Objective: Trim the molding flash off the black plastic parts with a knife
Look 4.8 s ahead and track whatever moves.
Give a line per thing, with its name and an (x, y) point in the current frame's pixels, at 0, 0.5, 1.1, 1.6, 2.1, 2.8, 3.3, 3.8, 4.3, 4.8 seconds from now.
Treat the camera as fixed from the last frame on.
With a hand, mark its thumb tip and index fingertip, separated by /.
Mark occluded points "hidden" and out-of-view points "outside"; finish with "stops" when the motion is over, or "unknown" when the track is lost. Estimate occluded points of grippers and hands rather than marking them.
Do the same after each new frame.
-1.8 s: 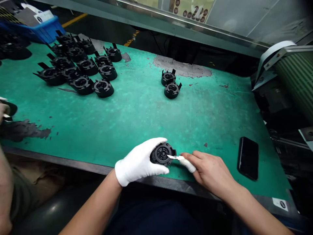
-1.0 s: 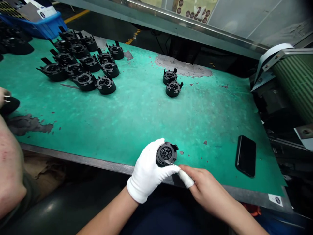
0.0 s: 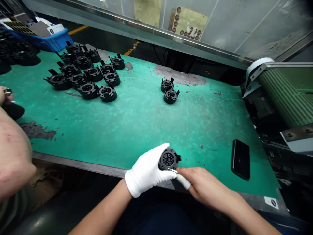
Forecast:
trimming knife: (175, 172) (181, 161) (170, 153) (169, 151) (169, 152) (172, 153) (173, 158) (172, 160) (172, 159) (181, 159)
round black plastic part: (169, 160) (158, 153) (159, 153) stops
left hand: (176, 175)/(168, 144) (167, 168)/(154, 137) (163, 160)/(155, 139) (166, 159)/(156, 140) (165, 157)/(156, 141) (167, 159)/(157, 141) (165, 161)/(161, 138) (163, 163)/(169, 139) (163, 164)/(170, 140) (167, 166)/(162, 141)
right hand: (187, 180)/(176, 180) (196, 168)/(184, 162) (183, 159)/(175, 152) (177, 159)/(172, 152) (179, 160)/(174, 151) (178, 159)/(170, 157) (183, 165)/(173, 161) (182, 167)/(172, 165) (181, 164)/(175, 165) (183, 166)/(179, 170)

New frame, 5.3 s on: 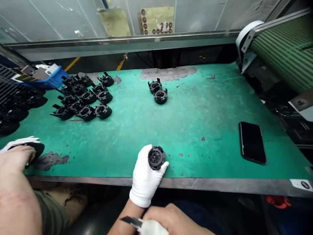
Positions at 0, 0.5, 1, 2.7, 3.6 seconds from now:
trimming knife: (136, 223) (160, 183) (183, 155) hidden (172, 192)
round black plastic part: (156, 157) (156, 160) (145, 158) (158, 198) (159, 191)
left hand: (164, 162)/(150, 147) (166, 163)/(150, 149) (137, 162)/(125, 144) (152, 203)/(149, 165) (169, 200)/(159, 182)
right hand: (148, 234)/(149, 234) (164, 190)/(164, 205) (186, 165)/(181, 155) unknown

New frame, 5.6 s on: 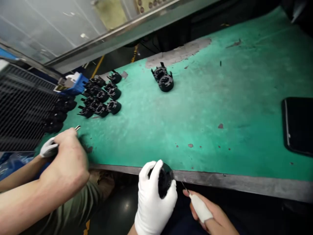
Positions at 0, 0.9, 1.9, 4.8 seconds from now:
trimming knife: (188, 191) (179, 180) (177, 179) (184, 126)
round black plastic part: (164, 180) (167, 189) (166, 189) (147, 82)
left hand: (168, 181)/(160, 164) (172, 185)/(172, 177) (173, 187)/(172, 189) (180, 152)/(156, 136)
right hand: (193, 201)/(183, 194) (184, 183)/(178, 194) (182, 183)/(181, 198) (187, 125)/(188, 129)

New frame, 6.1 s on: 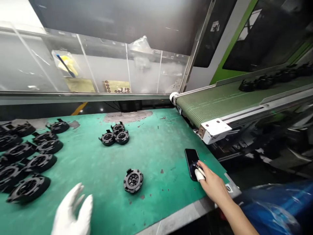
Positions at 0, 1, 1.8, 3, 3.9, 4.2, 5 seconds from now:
trimming knife: (199, 168) (159, 196) (164, 177) (146, 185) (144, 170) (140, 200) (131, 217)
round black plastic part: (133, 181) (131, 207) (137, 212) (120, 216) (125, 217) (117, 226) (120, 227)
right hand: (202, 175)/(198, 162) (163, 205)/(158, 200) (173, 187)/(166, 180) (159, 186)/(150, 184) (154, 174)/(147, 171) (149, 204)/(141, 203) (145, 217)/(133, 212)

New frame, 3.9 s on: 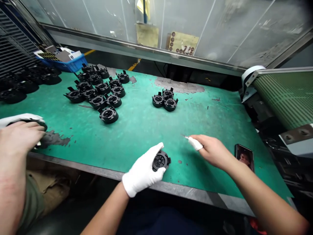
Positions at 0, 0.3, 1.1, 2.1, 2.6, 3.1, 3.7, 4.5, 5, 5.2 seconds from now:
trimming knife: (188, 138) (180, 158) (170, 166) (167, 168) (168, 170) (171, 166) (167, 168) (163, 164) (164, 163) (165, 160)
left hand: (161, 168)/(160, 145) (155, 171)/(154, 148) (167, 177)/(157, 150) (168, 177)/(159, 149) (169, 176)/(159, 149) (167, 178)/(156, 149) (168, 174)/(157, 150) (167, 172)/(152, 146) stops
right hand: (199, 145)/(190, 139) (189, 166)/(180, 160) (183, 172)/(172, 163) (178, 177)/(170, 166) (179, 183)/(171, 167) (182, 174)/(173, 164) (181, 183)/(172, 169) (172, 169)/(166, 164) (175, 169)/(168, 162) (176, 166)/(169, 160)

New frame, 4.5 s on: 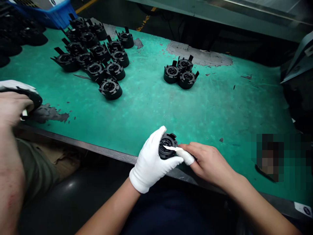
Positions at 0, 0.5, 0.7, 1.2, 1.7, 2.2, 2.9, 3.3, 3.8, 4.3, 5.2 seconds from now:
trimming knife: (174, 149) (175, 149) (176, 145) (177, 151) (174, 152) (178, 154) (181, 144) (179, 140) (180, 146) (179, 152) (184, 145)
right hand: (186, 156)/(177, 149) (189, 156)/(179, 147) (190, 153)/(181, 145) (188, 162)/(180, 161) (187, 163)/(178, 161) (193, 163)/(186, 164) (196, 152)/(184, 148) (193, 144)/(183, 139) (196, 151)/(188, 150) (193, 164)/(185, 160) (198, 155)/(183, 144)

